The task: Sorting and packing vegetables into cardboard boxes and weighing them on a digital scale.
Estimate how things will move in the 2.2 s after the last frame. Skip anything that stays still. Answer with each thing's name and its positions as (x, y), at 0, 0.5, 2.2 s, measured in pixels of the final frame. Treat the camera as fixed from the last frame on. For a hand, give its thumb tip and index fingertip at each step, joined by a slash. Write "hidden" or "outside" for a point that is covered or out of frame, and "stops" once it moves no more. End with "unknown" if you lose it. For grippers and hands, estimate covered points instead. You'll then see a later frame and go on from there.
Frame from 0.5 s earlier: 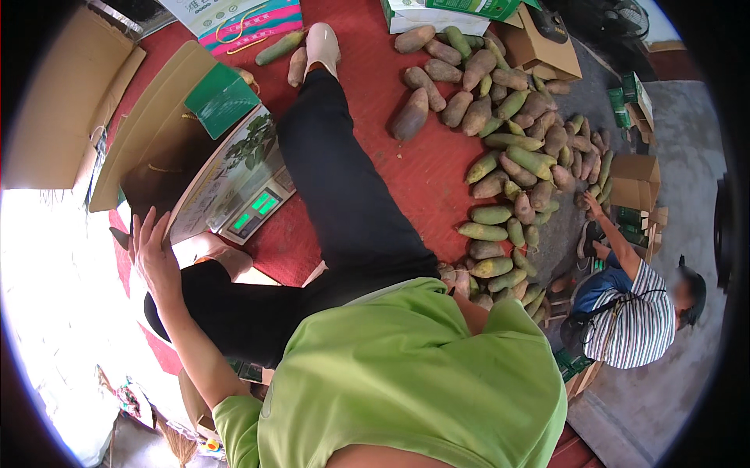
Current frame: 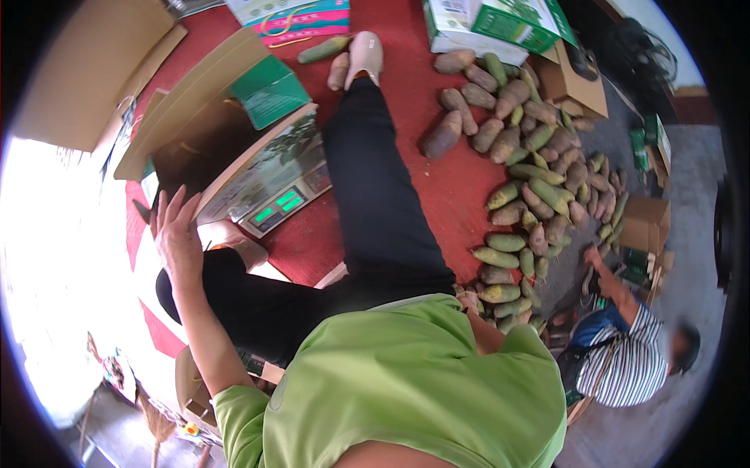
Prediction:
right hand: (450, 310)/(454, 304) (505, 225)/(505, 225) (470, 237)/(470, 227)

